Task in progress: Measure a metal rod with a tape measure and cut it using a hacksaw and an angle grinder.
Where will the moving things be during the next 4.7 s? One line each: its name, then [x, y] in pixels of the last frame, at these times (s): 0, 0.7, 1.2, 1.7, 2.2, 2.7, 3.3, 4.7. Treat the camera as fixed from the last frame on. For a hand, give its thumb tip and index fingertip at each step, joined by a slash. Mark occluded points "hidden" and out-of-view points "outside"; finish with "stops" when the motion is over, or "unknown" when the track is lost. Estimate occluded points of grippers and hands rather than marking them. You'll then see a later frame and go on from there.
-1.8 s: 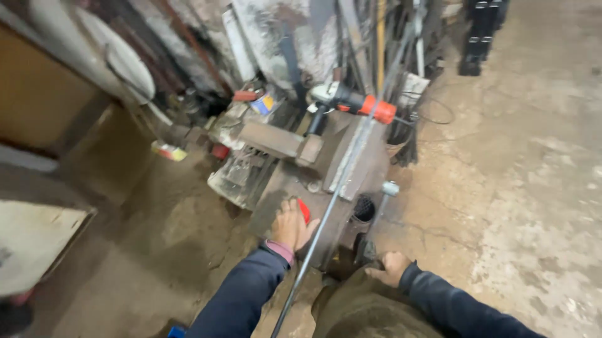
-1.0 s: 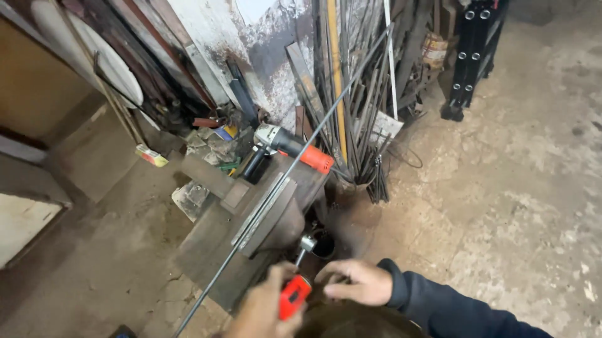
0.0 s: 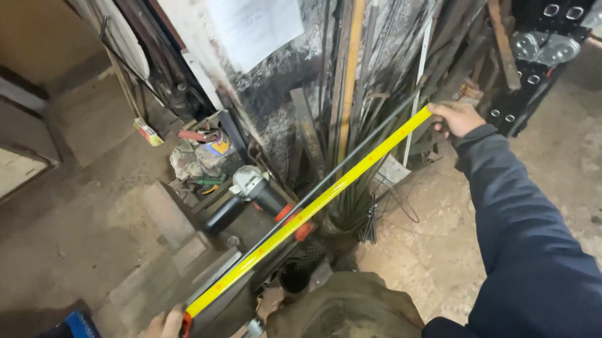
red tape measure with yellow blade: [184, 324] [211, 308] [204, 313] [200, 312] [201, 305] [203, 305] [192, 325] [195, 322]
hacksaw with yellow handle: hidden hidden hidden [324, 187] [370, 225] [410, 257] [420, 258] [295, 272]
left hand: [182, 326]/[185, 305] [213, 314]/[204, 292] [208, 323]/[202, 308] [209, 327]/[203, 301] [207, 310]/[203, 295] [201, 314]/[199, 301] outside/[195, 313] [198, 334]/[195, 324]
right hand: [431, 109]/[428, 113] [383, 161]/[386, 160] [295, 203]/[289, 196] [321, 200]/[323, 195] [390, 224]/[389, 220] [427, 229]/[419, 247] [468, 229]/[445, 251] [314, 272]/[313, 285]

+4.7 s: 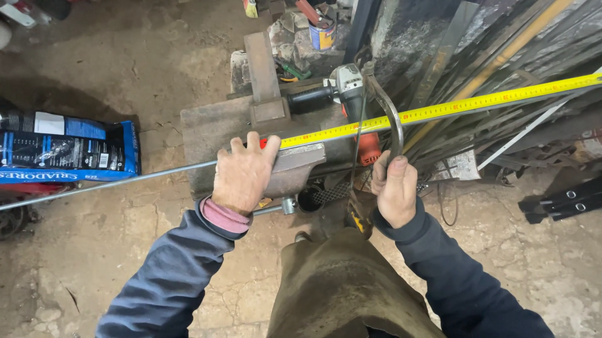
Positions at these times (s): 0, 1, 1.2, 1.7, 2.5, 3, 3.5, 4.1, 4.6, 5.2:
red tape measure with yellow blade: [264, 146] [264, 144] [264, 144] [264, 145] [259, 100] [226, 100] [217, 130] [224, 138] stops
hacksaw with yellow handle: [378, 155] [374, 155] [376, 154] [378, 149] [367, 149] [355, 142] [371, 128] [370, 128] [385, 166] [391, 173]
left hand: [261, 157]/[264, 147] [261, 157]/[265, 147] [262, 156]/[266, 146] [262, 157]/[266, 145] [258, 112]/[262, 84] [223, 114]/[225, 84] [225, 139]/[206, 109] [287, 187]/[279, 181] [395, 273]/[371, 242] [410, 273]/[397, 272]
right hand: [404, 161]/[382, 179] [400, 161]/[379, 178] [400, 160]/[379, 178] [397, 157]/[377, 177] [393, 160]/[373, 179] [395, 159]/[376, 178] [386, 153]/[368, 174] [401, 137]/[384, 164] [399, 104]/[390, 139] [383, 107]/[382, 113]

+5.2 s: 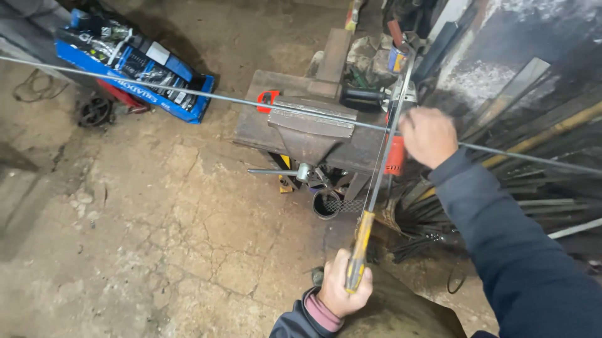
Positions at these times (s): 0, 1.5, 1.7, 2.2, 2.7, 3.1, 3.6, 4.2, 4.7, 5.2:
hacksaw with yellow handle: [385, 160] [494, 176] [470, 198] [422, 148] [414, 145] [410, 124] stops
orange and black angle grinder: [397, 130] [397, 130] [397, 130] [397, 130] [402, 135] [395, 188] [358, 246] [367, 212] [369, 197] [369, 192]
left hand: [368, 270]/[356, 263] [369, 288]/[361, 254] [347, 274]/[342, 257] [385, 197]/[372, 187] [420, 145]/[390, 138] [397, 208]/[378, 184] [367, 268]/[351, 233] [370, 247]/[363, 231] [378, 232]/[373, 224] [379, 226]/[376, 215]
right hand: [406, 112]/[406, 121] [476, 194]/[463, 212] [445, 223]/[442, 228] [407, 169]/[410, 170] [400, 174]/[405, 164] [446, 171]/[449, 168] [354, 217]/[366, 217] [351, 247]/[376, 235] [356, 226]/[369, 219] [354, 221]/[371, 216]

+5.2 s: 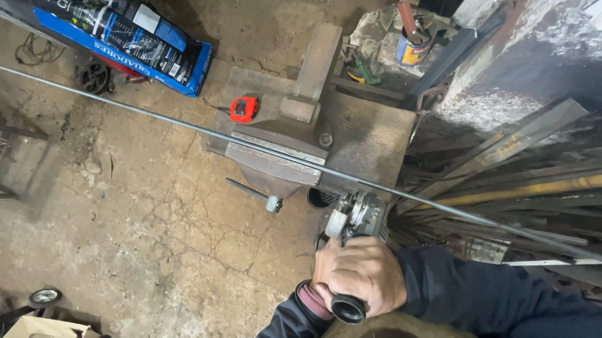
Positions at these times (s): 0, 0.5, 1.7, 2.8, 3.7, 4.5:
orange and black angle grinder: [352, 240] [355, 238] [354, 238] [368, 235] stops
left hand: [362, 274]/[363, 252] [362, 273]/[359, 246] [322, 270]/[310, 272] [378, 249]/[355, 229] [381, 248]/[360, 224] [382, 245]/[366, 222]
right hand: [323, 294]/[343, 290] [326, 295]/[343, 288] [333, 321]/[334, 271] [458, 210]/[478, 208] [459, 210]/[482, 212] [457, 211]/[478, 208]

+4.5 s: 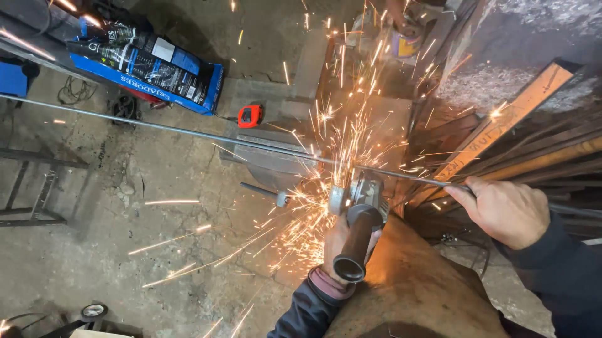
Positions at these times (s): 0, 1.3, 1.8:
right hand: [452, 191]/[474, 187] [455, 188]/[477, 183] [465, 193]/[486, 185]

